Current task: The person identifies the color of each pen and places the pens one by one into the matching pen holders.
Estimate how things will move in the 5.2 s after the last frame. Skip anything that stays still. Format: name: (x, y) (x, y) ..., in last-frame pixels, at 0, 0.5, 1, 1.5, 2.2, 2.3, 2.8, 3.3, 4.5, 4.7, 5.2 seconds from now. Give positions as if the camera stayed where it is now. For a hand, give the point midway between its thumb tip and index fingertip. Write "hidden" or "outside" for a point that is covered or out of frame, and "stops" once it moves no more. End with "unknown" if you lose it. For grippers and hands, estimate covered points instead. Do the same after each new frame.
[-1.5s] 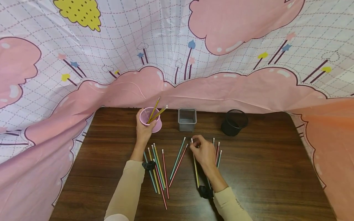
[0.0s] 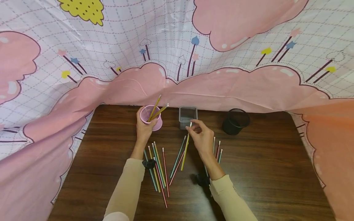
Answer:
yellow pencil: (186, 147) (182, 137) (174, 118) (172, 112) (165, 104) (164, 105) (159, 114) stops
left hand: (154, 114) (154, 113) (154, 113) (154, 113) (154, 113) (154, 113) (154, 113) (147, 114) (148, 134) (147, 136) (155, 146)
right hand: (191, 124) (188, 115) (184, 98) (184, 94) (177, 88) (176, 89) (171, 95) (170, 101) (158, 110) (156, 111) (155, 114)

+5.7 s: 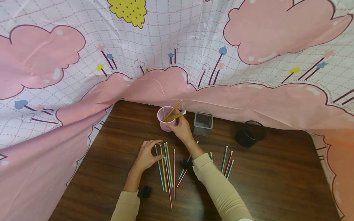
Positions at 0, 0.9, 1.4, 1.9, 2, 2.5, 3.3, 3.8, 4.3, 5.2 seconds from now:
yellow pencil: (164, 169) (164, 169) (164, 169) (160, 169) (161, 169) (160, 167) (159, 151) (161, 144) (162, 128) (154, 110)
left hand: (167, 148) (167, 148) (167, 146) (164, 146) (164, 145) (163, 142) (158, 129) (158, 122) (154, 109) (137, 93)

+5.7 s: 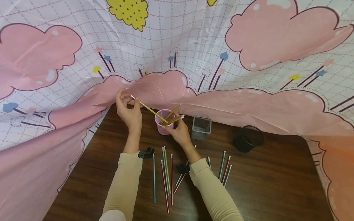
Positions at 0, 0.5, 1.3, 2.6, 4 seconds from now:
left hand: (134, 94) (142, 95) (146, 112) (164, 134) (172, 144)

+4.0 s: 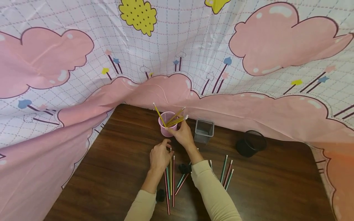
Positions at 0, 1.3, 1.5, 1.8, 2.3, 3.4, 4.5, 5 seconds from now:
yellow pencil: (171, 172) (172, 170) (171, 169) (171, 166) (166, 153) (159, 128) (155, 113) (155, 112)
left hand: (174, 145) (173, 144) (172, 143) (170, 142) (162, 130) (152, 107) (143, 96) (147, 97)

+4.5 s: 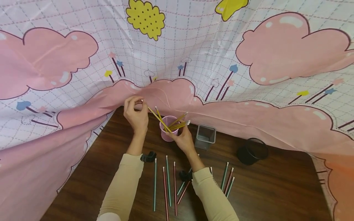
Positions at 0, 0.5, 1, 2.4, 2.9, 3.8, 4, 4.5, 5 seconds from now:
left hand: (146, 100) (150, 101) (151, 102) (153, 124) (154, 134) (153, 146) (155, 150) (160, 159) (160, 159)
right hand: (174, 126) (174, 127) (175, 125) (193, 129) (209, 127) (212, 130) stops

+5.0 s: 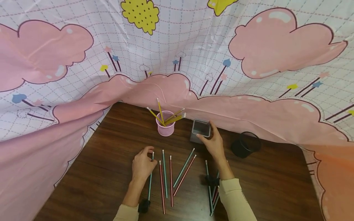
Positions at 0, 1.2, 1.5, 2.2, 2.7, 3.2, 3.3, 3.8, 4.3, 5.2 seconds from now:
teal pencil: (151, 177) (167, 165) (174, 158) (185, 141) (188, 133) (192, 123) (191, 121) (193, 116) (199, 122) (199, 122)
left hand: (157, 154) (167, 143) (174, 137) (185, 121) (187, 112) (189, 103) (188, 102) (189, 99) (194, 102) (201, 106)

